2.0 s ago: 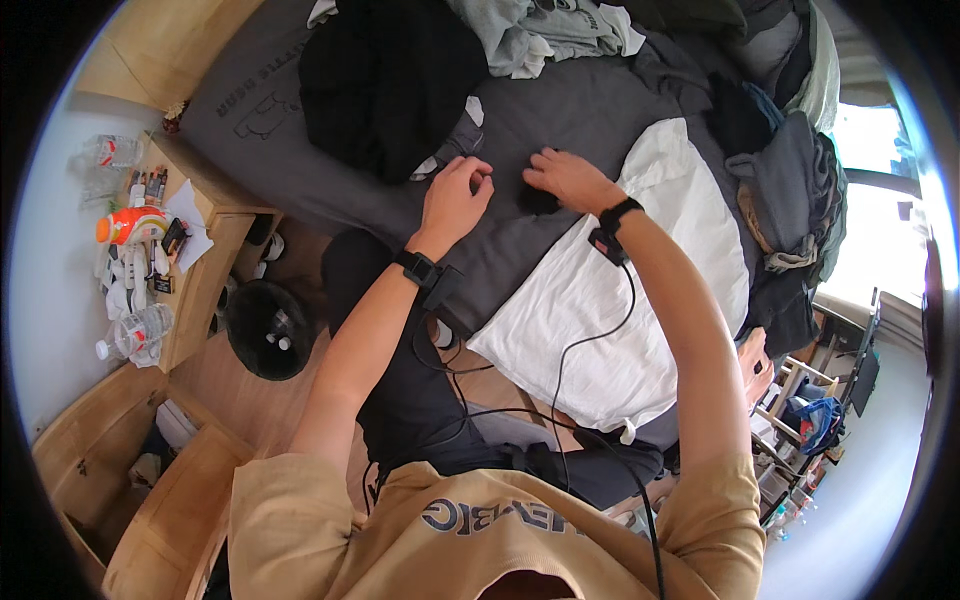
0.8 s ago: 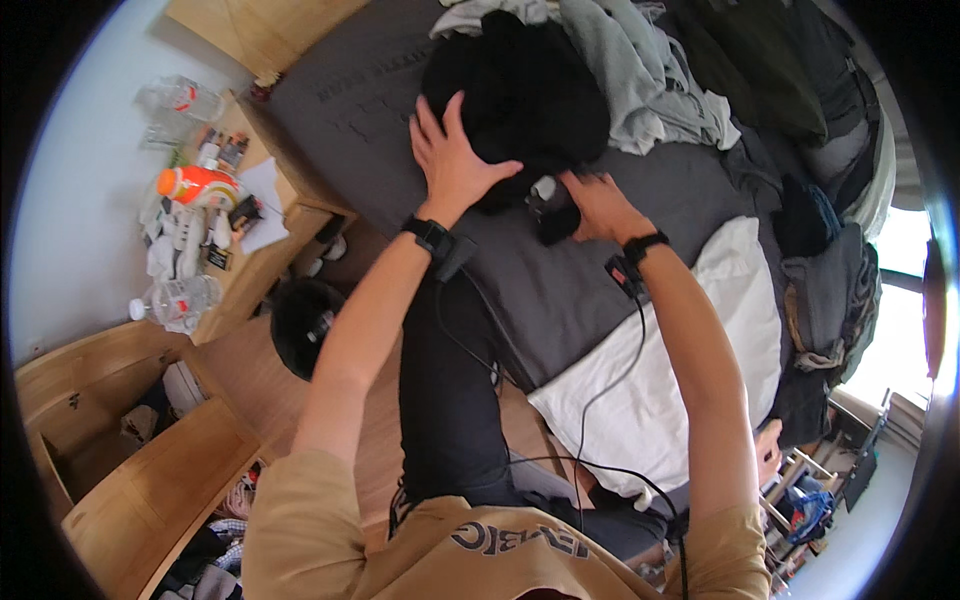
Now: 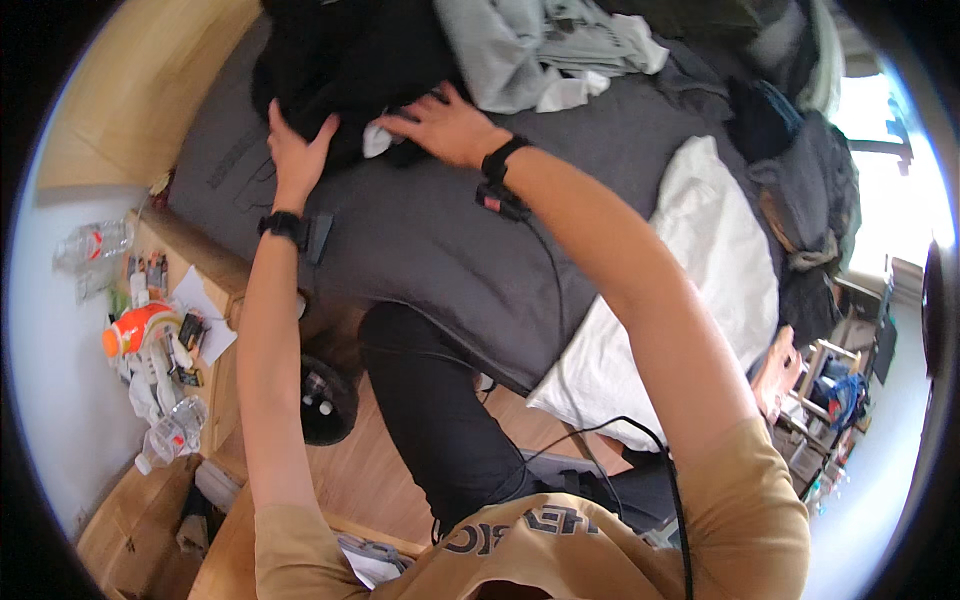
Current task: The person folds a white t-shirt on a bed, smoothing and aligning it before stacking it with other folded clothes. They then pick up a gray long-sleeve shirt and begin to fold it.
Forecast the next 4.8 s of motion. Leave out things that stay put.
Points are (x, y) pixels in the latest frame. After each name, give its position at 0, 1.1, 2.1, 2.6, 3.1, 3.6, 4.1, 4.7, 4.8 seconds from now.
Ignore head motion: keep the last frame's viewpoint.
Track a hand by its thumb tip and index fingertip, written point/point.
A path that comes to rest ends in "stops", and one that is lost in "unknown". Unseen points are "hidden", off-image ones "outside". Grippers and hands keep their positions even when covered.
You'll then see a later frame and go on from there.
white t-shirt: (690, 285) (690, 285) (684, 361) (692, 363) (696, 363) (712, 367) (705, 351) (829, 345) (862, 340)
rolled black socks: (408, 150) hidden (441, 147) stops
gray and white sock bundle: (381, 136) (402, 125) stops
light gray garment: (533, 48) (532, 23) (519, 23) stops
left hand: (336, 117)/(272, 100) (551, 124)/(550, 89) (527, 403)/(579, 375) (537, 370)/(555, 356) (571, 375)/(566, 336) (584, 310)/(584, 307) (580, 297)/(589, 283) unknown
right hand: (425, 135)/(373, 122) (681, 376)/(701, 358) (649, 437)/(663, 420) (682, 444)/(683, 439) (711, 431)/(714, 430) (729, 441)/(730, 438) (720, 412)/(722, 418) (886, 445)/(895, 431) unknown

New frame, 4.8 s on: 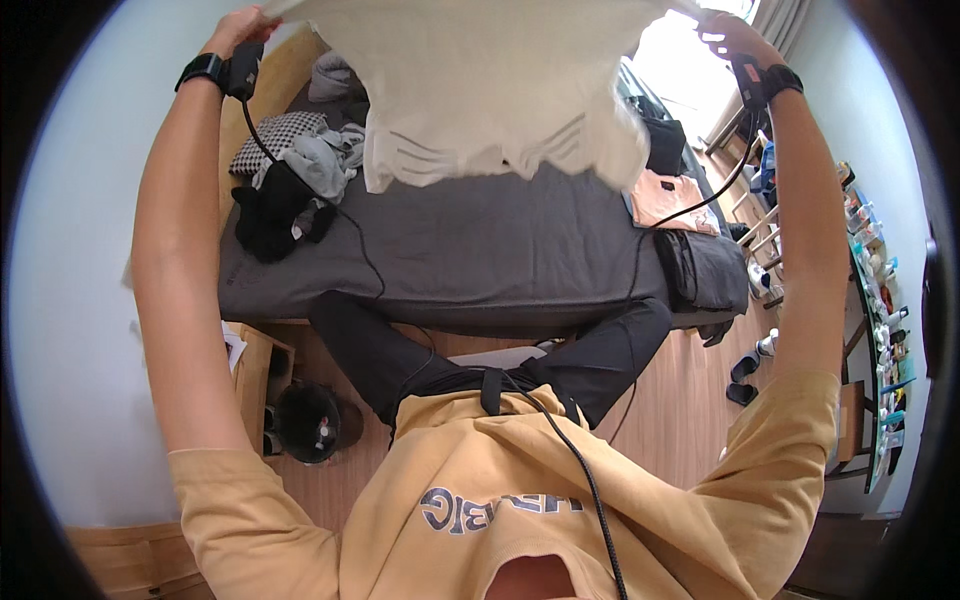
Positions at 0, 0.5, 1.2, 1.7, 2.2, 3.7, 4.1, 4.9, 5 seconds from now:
white t-shirt: (487, 82) (494, 69) (484, 184) (472, 98) (480, 179) (495, 225) (498, 222) (504, 212) (503, 213)
left hand: (272, 18)/(276, 17) (245, 7)/(250, 8) (251, 75)/(252, 82) outside (306, 215)/(322, 205) (481, 256)/(479, 238) (475, 263)/(475, 242) (475, 257)/(477, 239) (474, 248)/(474, 238)
right hand: (711, 39)/(696, 22) (733, 5)/(722, 4) (714, 36)/(707, 35) (687, 39)/(680, 36) (661, 193)/(647, 182) (582, 198)/(585, 209) (584, 167)/(582, 176) (591, 151)/(579, 154) (589, 151)/(576, 155)

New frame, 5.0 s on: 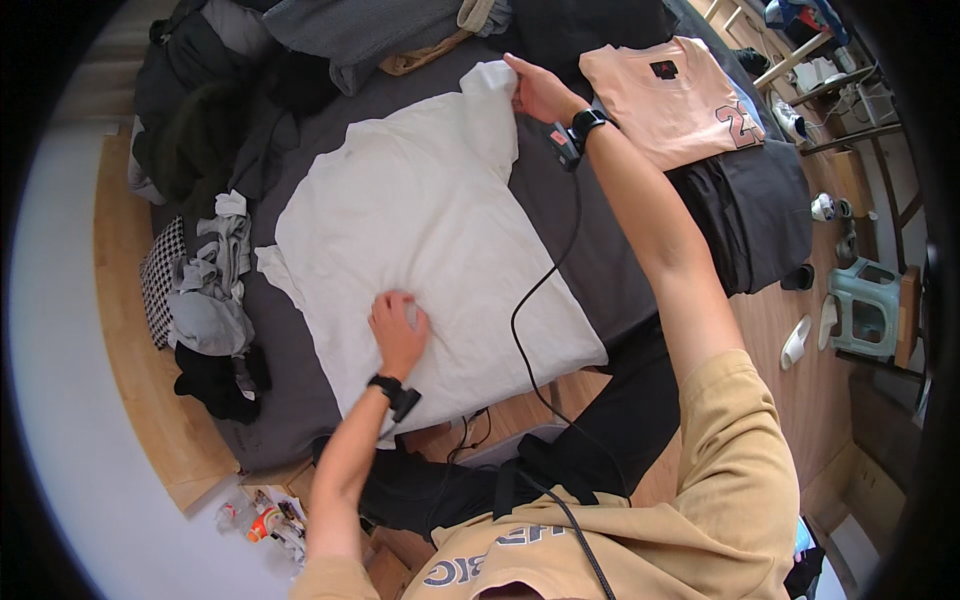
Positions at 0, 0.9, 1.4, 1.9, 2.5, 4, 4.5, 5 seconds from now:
white t-shirt: (423, 252) (453, 253) (449, 246) (461, 252) (414, 242) (405, 247) (409, 246) (412, 251)
left hand: (417, 312)/(409, 297) (490, 102)/(511, 108) (486, 89)/(500, 83) (468, 140)/(459, 116) (472, 264)/(461, 234) (480, 263)/(468, 232) (479, 261)/(468, 231) (475, 257)/(465, 228)
right hand: (504, 60)/(485, 73) (521, 148)/(514, 142) (529, 139)/(522, 140) (553, 104)/(525, 106) (536, 88)/(505, 100) (507, 115)/(505, 95) (565, 105)/(526, 111) (546, 132)/(547, 131)

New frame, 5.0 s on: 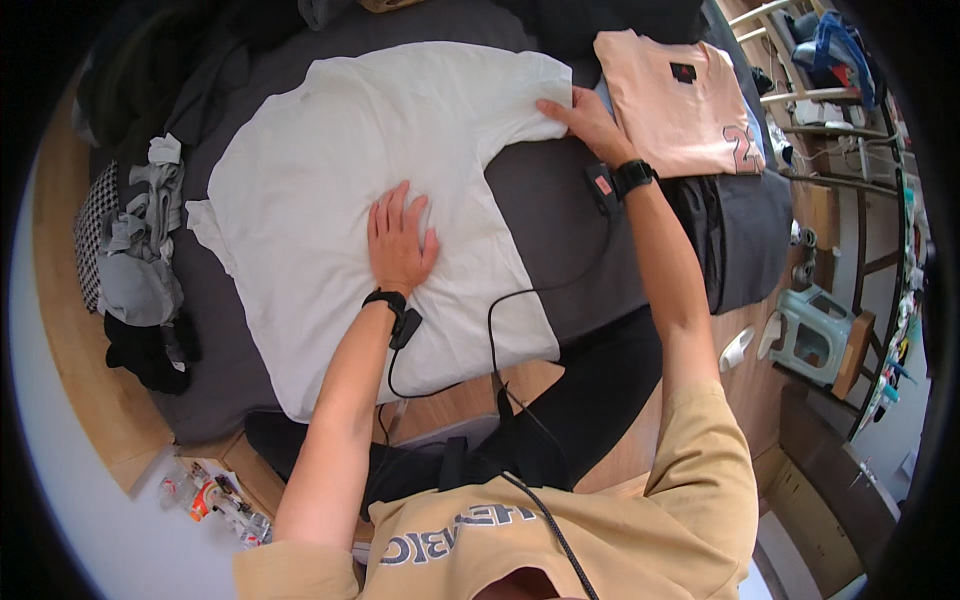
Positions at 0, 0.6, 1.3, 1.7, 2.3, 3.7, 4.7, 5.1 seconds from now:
white t-shirt: (360, 217) (366, 251) (362, 265) (350, 244) (338, 233) (355, 235) (371, 237) (367, 244)
left hand: (430, 230)/(423, 197) (517, 356)/(527, 323) (509, 280)/(483, 257) (475, 169)/(452, 153) (456, 171)/(457, 172) (460, 182)/(449, 181) (255, 277)/(249, 288) (248, 289)/(245, 295)
right hand: (536, 105)/(535, 102) (479, 196)/(484, 183) (517, 324)/(507, 311) (493, 359)/(491, 348) (501, 222)/(498, 218) (486, 169)/(488, 166) (503, 162)/(505, 158) (501, 163)/(507, 159)

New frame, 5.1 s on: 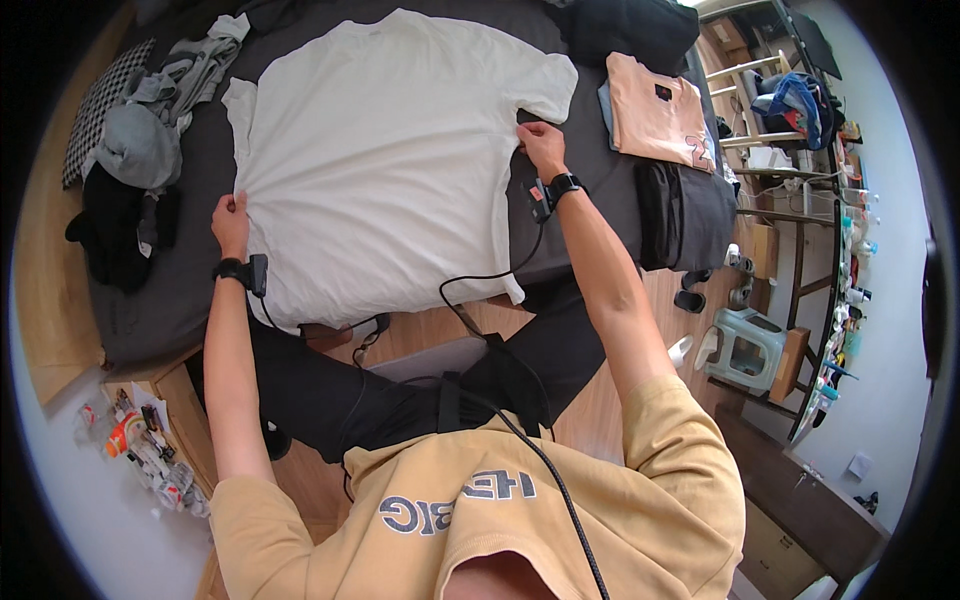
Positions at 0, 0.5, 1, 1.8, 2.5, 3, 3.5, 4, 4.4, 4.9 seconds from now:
white t-shirt: (382, 168) (384, 170) (383, 174) (389, 178) (385, 179) (386, 185) (385, 182) (388, 189) (383, 195) outside
left hand: (244, 191)/(236, 200) (239, 218)/(238, 228) (255, 248)/(248, 254) (257, 264)/(256, 263) (264, 286)/(265, 285) (268, 294)/(266, 293) (271, 313)/(268, 313) (272, 314)/(274, 313) (275, 326)/(280, 328) unknown
right hand: (515, 128)/(518, 128) (520, 135)/(518, 140) (515, 159)/(515, 167) (505, 183)/(510, 189) (507, 215)/(510, 222) (512, 227)/(516, 233) (517, 249)/(521, 253) (514, 266)/(517, 269) (521, 278)/(514, 281) outside

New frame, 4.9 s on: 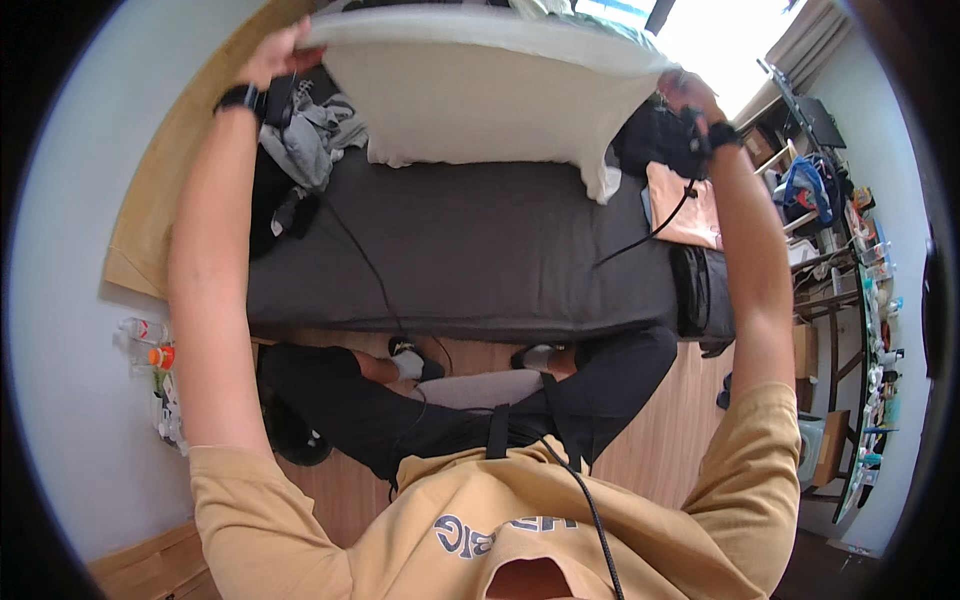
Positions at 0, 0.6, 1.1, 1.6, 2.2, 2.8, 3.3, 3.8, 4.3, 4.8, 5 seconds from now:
white t-shirt: (480, 90) (488, 130) (478, 231) (483, 239) (472, 227) (482, 227) (496, 221) (499, 206) (503, 219) (493, 227) (488, 225)
left hand: (308, 23)/(319, 36) (296, 156)/(304, 157) (356, 322)/(351, 328) (351, 329)/(339, 327) (443, 264)/(437, 237) (395, 217)/(381, 195) (461, 181)/(460, 162) (561, 187)/(562, 174) (528, 131)/(529, 155) (544, 146)/(537, 149) (536, 137)/(533, 145)
right hand: (665, 80)/(659, 87) (667, 181)/(653, 183) (578, 314)/(578, 321) (588, 335)/(602, 336) (504, 272)/(506, 244) (546, 210)/(554, 187) (605, 178)/(610, 185) (599, 155)/(601, 162) (539, 200)/(538, 192) (565, 170)/(554, 180) (557, 184)/(553, 188)

